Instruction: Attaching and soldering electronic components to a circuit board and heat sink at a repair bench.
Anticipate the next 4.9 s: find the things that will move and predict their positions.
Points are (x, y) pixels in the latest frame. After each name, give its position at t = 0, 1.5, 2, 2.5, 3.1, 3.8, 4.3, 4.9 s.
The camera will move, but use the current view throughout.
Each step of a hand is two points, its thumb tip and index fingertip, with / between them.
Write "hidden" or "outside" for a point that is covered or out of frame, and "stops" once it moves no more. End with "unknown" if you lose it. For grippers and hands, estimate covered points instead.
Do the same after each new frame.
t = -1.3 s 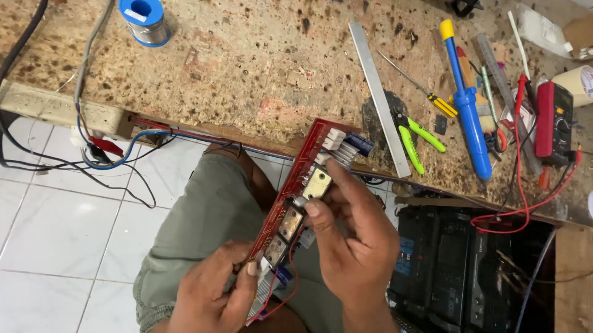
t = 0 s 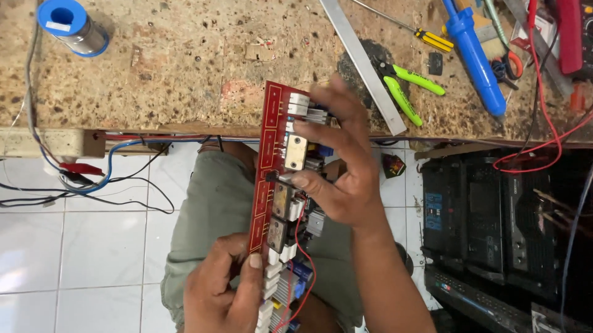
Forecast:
red amplifier circuit board: (281, 211) (271, 239) (271, 235) (270, 239) (272, 243) (272, 246) (277, 249) (276, 250)
left hand: (253, 256)/(263, 253) (241, 150)/(302, 132) (239, 152)/(302, 133) (245, 159)/(304, 138) (247, 161)/(307, 143) (247, 163)/(306, 147) (256, 167)/(314, 152) (249, 167)/(317, 155)
right hand: (294, 173)/(299, 126) (298, 204)/(315, 213) (294, 207)/(321, 228) (298, 208)/(316, 240) (298, 214)/(314, 234) (297, 215)/(317, 234) (304, 211)/(336, 243) (303, 208)/(335, 235)

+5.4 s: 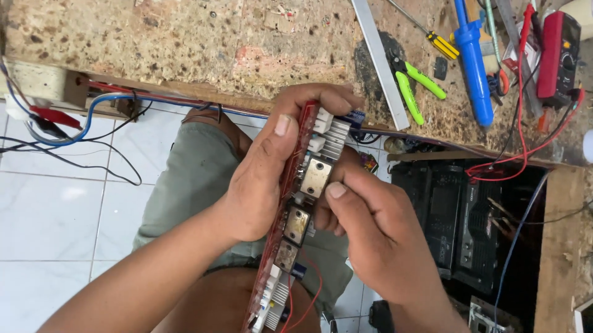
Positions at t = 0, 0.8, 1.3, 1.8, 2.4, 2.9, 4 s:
red amplifier circuit board: (291, 222) (296, 232) (307, 239) (306, 222) (296, 229) (298, 243) (277, 243)
left hand: (288, 123)/(342, 113) (289, 144)/(359, 125) (315, 145)/(379, 134) (313, 118)/(363, 104) (302, 120)/(350, 109) (287, 133)/(351, 134) (236, 145)/(339, 130)
right hand: (332, 188)/(312, 209) (333, 204)/(331, 222) (335, 224)/(334, 238) (343, 188)/(335, 212) (345, 173)/(347, 206) (358, 188)/(352, 208) (346, 240)/(343, 219)

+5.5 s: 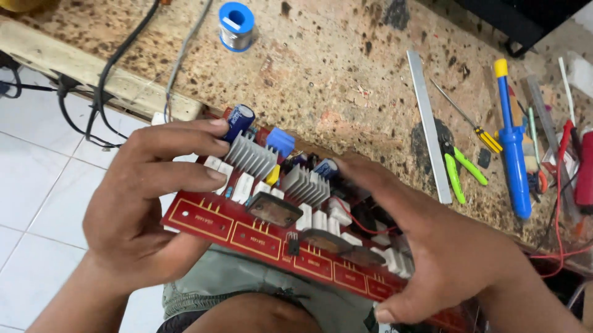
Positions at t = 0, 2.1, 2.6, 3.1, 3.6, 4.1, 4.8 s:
red amplifier circuit board: (310, 222) (316, 131) (316, 131) (316, 131) (320, 140) (317, 150) (316, 153)
orange-handled soldering iron: hidden hidden (308, 239) (306, 278) (282, 259) (281, 251) (277, 248)
right hand: (377, 307)/(342, 162) (335, 295)/(333, 272) (286, 261)/(288, 244) (294, 312)/(299, 304) (284, 291)/(279, 286) (281, 285)/(278, 275) (273, 281)/(272, 275)

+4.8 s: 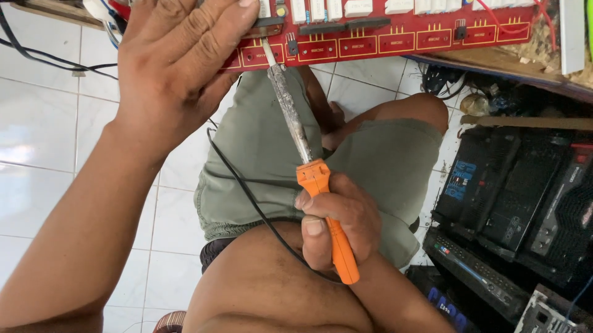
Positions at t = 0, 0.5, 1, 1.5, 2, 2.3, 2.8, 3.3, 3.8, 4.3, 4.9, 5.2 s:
red amplifier circuit board: (357, 17) (355, 17) (357, 19) (357, 20) (357, 19) (357, 19) (355, 16) (362, 5) outside outside outside outside
orange-handled soldering iron: (312, 172) (315, 172) (317, 172) (317, 169) (323, 167) (307, 175) (332, 197) (489, 67) outside outside outside outside
left hand: (249, 52)/(251, 10) (251, 49)/(255, 11) (252, 48)/(258, 12) (242, 38)/(259, 10) (246, 38)/(258, 9) (244, 42)/(258, 11) (246, 44)/(256, 10) (245, 36)/outside unknown
right hand: (313, 216)/(311, 206) (319, 217)/(314, 205) (323, 215)/(317, 202) (323, 215)/(318, 204) (332, 213)/(322, 202) (302, 222)/(301, 208) (337, 247)/(325, 228) (388, 128)/(435, 116) outside outside outside outside

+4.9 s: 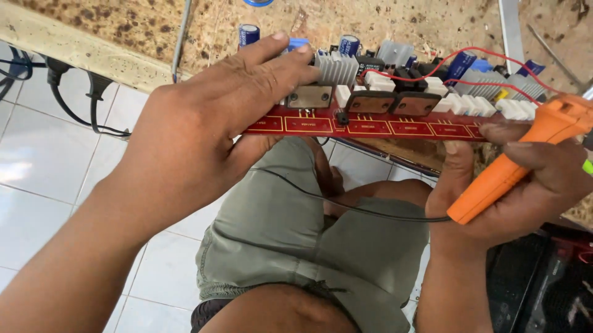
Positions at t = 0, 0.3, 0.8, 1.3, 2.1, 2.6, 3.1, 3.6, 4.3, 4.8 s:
red amplifier circuit board: (385, 97) (387, 97) (385, 98) (384, 103) (383, 104) (400, 52) (385, 30) (433, 93) (432, 93) (438, 57)
orange-handled soldering iron: (565, 116) (568, 115) (530, 145) (494, 155) (463, 144) (580, 82) (575, 48) outside outside outside
left hand: (265, 119)/(309, 67) (265, 122)/(306, 64) (283, 147)/(297, 99) (293, 172)/(303, 121) (296, 165)/(319, 129) (291, 68)/(299, 33) unknown
right hand: (453, 159)/(508, 152) (455, 161)/(514, 149) (443, 167)/(487, 174) (425, 171)/(457, 178) (406, 164)/(432, 165) (499, 72)/(576, 62) (511, 4)/(587, 16) (492, 126)/(542, 123) (485, 120)/(541, 124) (545, 36)/outside

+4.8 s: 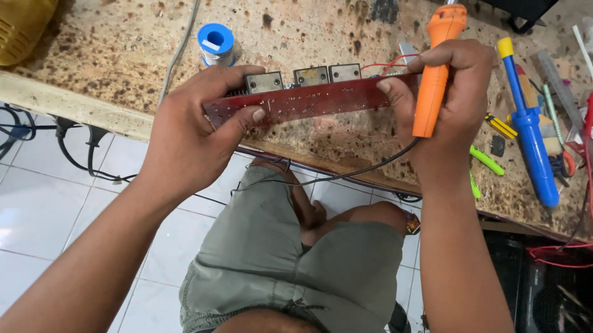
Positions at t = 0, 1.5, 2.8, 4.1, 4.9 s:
red amplifier circuit board: (324, 97) (326, 130) (309, 128) (295, 122) (303, 129)
orange-handled soldering iron: (448, 22) (386, 151) (352, 172) (259, 116) (276, 116)
left hand: (257, 110)/(261, 83) (241, 149)/(262, 139) (249, 160)/(250, 178) (247, 159)/(242, 182) (249, 160)/(249, 179)
right hand: (388, 80)/(428, 64) (350, 177)/(370, 174) (319, 207)/(339, 200) (259, 166)/(252, 149) (274, 163)/(274, 152)

